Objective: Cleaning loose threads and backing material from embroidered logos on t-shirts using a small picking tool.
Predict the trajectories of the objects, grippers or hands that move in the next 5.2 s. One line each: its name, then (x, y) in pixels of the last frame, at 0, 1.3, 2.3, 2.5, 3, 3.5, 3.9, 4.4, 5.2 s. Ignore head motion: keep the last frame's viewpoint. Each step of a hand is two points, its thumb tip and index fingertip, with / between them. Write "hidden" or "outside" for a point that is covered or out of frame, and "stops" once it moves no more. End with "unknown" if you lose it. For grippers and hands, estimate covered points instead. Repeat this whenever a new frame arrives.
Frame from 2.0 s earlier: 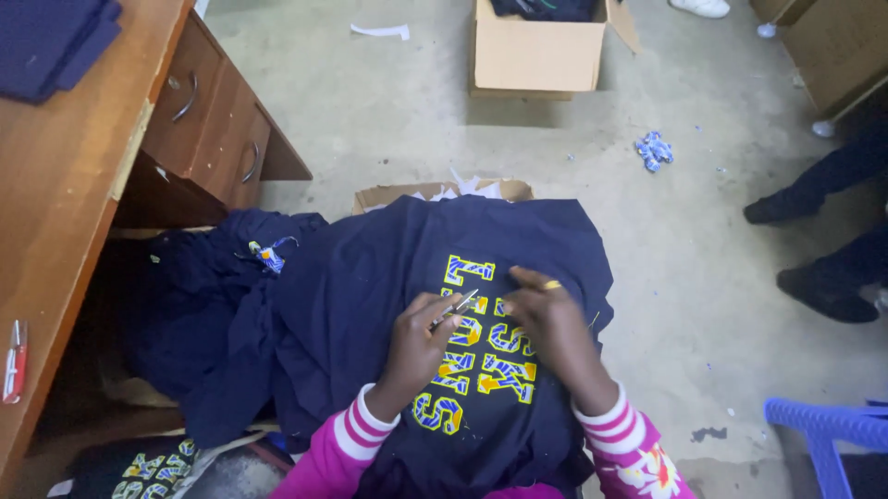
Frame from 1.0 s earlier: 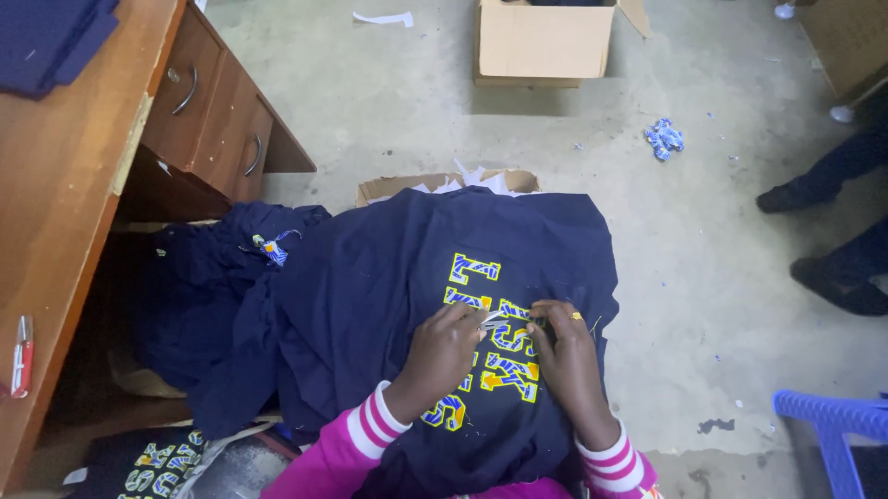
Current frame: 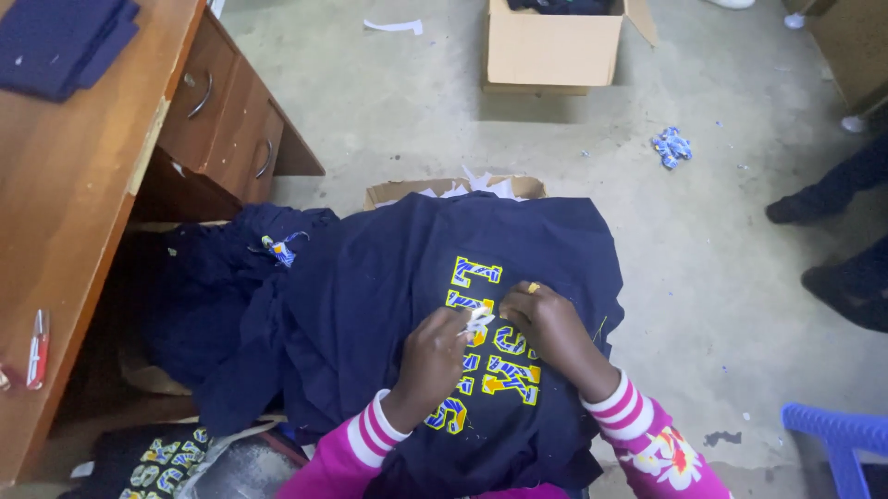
small metal thread snips: (475, 324) (533, 477) (545, 361) (543, 356) (544, 363) (534, 415) (533, 408) (542, 409) (538, 416)
left hand: (463, 330)/(471, 310) outside/(545, 498) (536, 363)/(554, 339) (535, 361)/(550, 335) (530, 368)/(547, 347) (529, 431)/(533, 397) (527, 425)/(529, 395) (531, 422)/(538, 400) (533, 425)/(542, 400)
right hand: (504, 311)/(505, 316) (546, 326)/(538, 309) (600, 340)/(566, 320) (598, 336)/(563, 330) (600, 324)/(557, 328) (576, 344)/(564, 333) (569, 341)/(568, 331) (572, 327)/(564, 343) (590, 360)/(555, 361)

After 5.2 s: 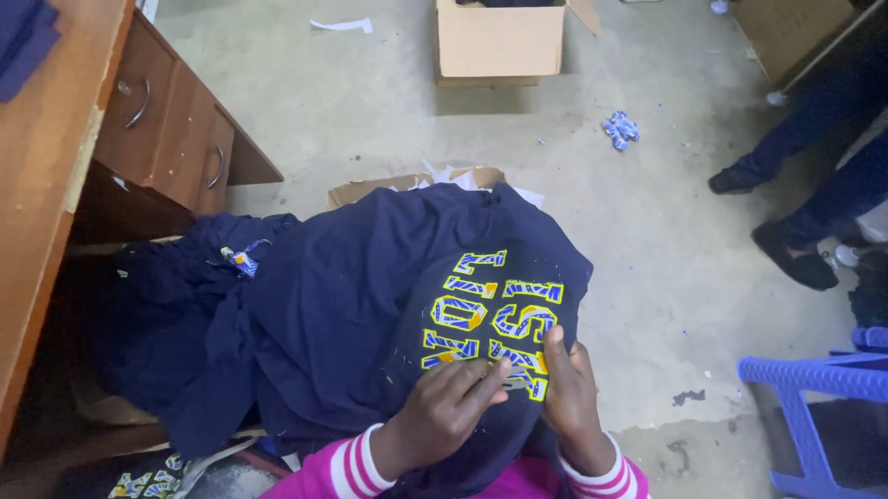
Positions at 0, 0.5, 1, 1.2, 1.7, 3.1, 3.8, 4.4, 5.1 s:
navy t-shirt with ISK LIONS logo: (427, 313) (425, 319) (414, 327) (422, 312) (423, 314) (424, 307) (423, 304) stops
small metal thread snips: (509, 383) (478, 390) (388, 241) (435, 273) hidden (491, 303) (496, 305) (502, 305) (508, 304)
left hand: (505, 393)/(511, 367) (476, 411)/(484, 371) (410, 257)/(413, 249) (423, 270)/(446, 244) (452, 209)/(467, 207) (480, 310)/(493, 290) (485, 310)/(497, 288) (490, 308)/(505, 289) (500, 309)/(513, 289)
right hand: (554, 326)/(522, 332) (548, 346)/(516, 340) (485, 416)/(478, 374) (486, 410)/(472, 373) (440, 369)/(440, 336) (519, 305)/(529, 307) (534, 302)/(527, 305) (535, 302)/(527, 303) (548, 303)/(532, 313)

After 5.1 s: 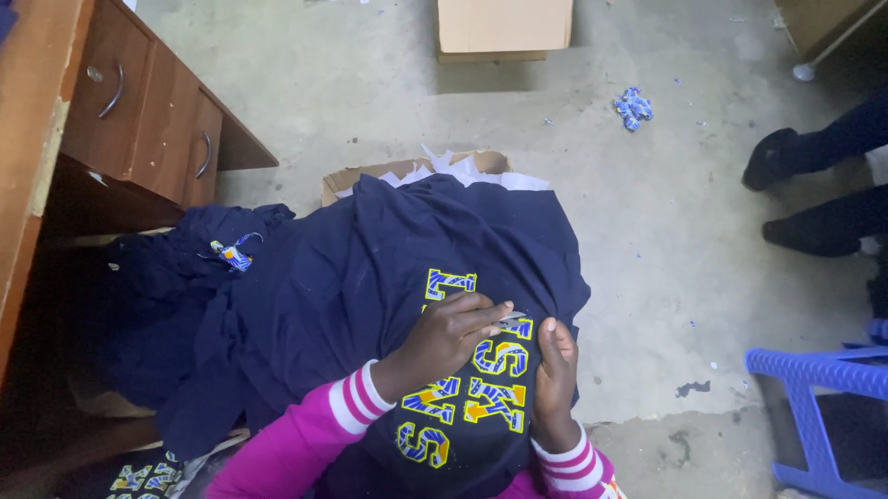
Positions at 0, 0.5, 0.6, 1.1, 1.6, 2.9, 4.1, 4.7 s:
navy t-shirt with ISK LIONS logo: (418, 315) (420, 315) (421, 314) (422, 314) (422, 314) (410, 322) stops
small metal thread snips: (505, 322) (507, 323) (508, 323) (510, 324) (513, 324) (471, 398) (420, 376) (426, 375)
left hand: (496, 326)/(511, 305) (498, 326)/(513, 304) (498, 327)/(516, 307) (499, 325)/(518, 308) (501, 325)/(520, 308) (472, 409)/(487, 383) (416, 382)/(423, 359) (419, 381)/(428, 361)
right hand: (550, 320)/(531, 330) (547, 320)/(524, 325) (547, 320)/(528, 330) (547, 322)/(530, 330) (549, 323)/(532, 329) (512, 370)/(516, 333) (515, 347)/(477, 347) (516, 346)/(481, 344)

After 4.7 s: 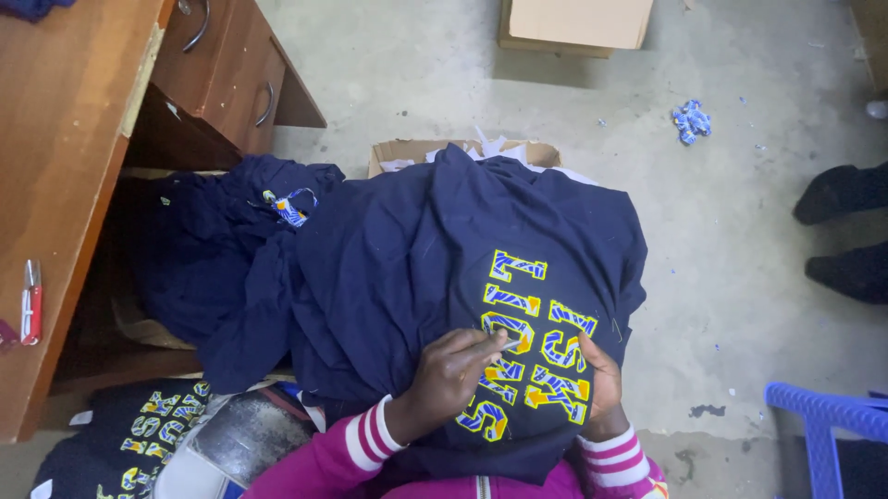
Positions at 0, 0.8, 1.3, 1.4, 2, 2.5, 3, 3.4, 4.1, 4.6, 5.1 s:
small metal thread snips: (499, 348) (505, 362) (500, 355) (502, 354) (499, 353) (493, 344) (497, 343) (499, 342) (483, 335) (502, 330) (501, 359)
left hand: (489, 353)/(506, 334) (495, 368)/(510, 344) (494, 362)/(502, 337) (491, 360)/(504, 336) (491, 361)/(501, 336) (490, 353)/(498, 327) (486, 347)/(501, 331) (490, 346)/(507, 326) (482, 339)/(491, 317) (496, 334)/(507, 320) (491, 362)/(501, 342)
right hand: (580, 336)/(539, 329) (580, 337)/(540, 329) (579, 340)/(543, 331) (579, 341)/(542, 331) (583, 340)/(545, 330) (555, 395)/(546, 370) (568, 376)/(543, 335) (567, 375)/(548, 332) (572, 375)/(552, 333) (576, 371)/(556, 337) (580, 365)/(558, 332)

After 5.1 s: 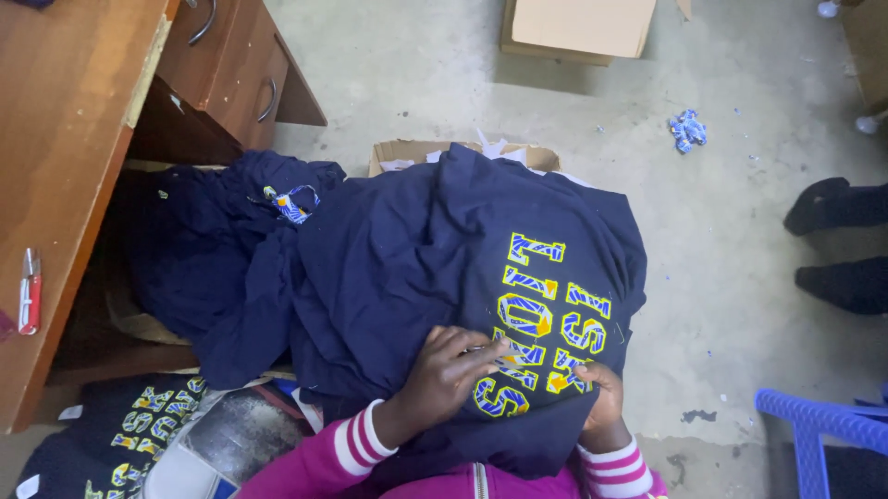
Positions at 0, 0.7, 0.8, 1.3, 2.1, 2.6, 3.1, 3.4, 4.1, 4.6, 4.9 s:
small metal thread snips: (505, 360) (516, 417) (544, 423) (555, 460) (469, 368) (467, 371) (480, 366) (480, 369) (478, 365) (470, 361) (477, 390)
left hand: (495, 363)/(506, 344) (523, 432)/(551, 400) (540, 435)/(570, 397) (555, 461)/(591, 453) (473, 380)/(480, 355) (470, 380)/(477, 359) (482, 376)/(489, 353) (478, 370)/(490, 366) (476, 371)/(483, 354) (470, 371)/(476, 351) (479, 406)/(477, 373)
right hand: (580, 368)/(558, 335) (588, 306)/(567, 275) (599, 281)/(572, 257) (537, 375)/(537, 332) (566, 361)/(543, 336) (565, 361)/(544, 333) (565, 363)/(549, 331) (566, 363)/(548, 332) stops

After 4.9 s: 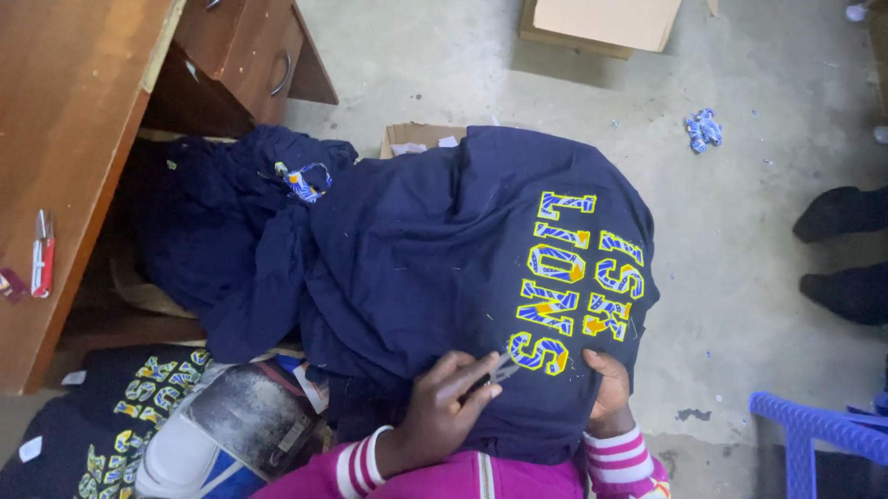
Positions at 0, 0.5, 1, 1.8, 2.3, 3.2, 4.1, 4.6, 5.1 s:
right hand: (586, 353)/(566, 324) (583, 353)/(557, 326) (582, 355)/(557, 325) (580, 358)/(551, 334) stops

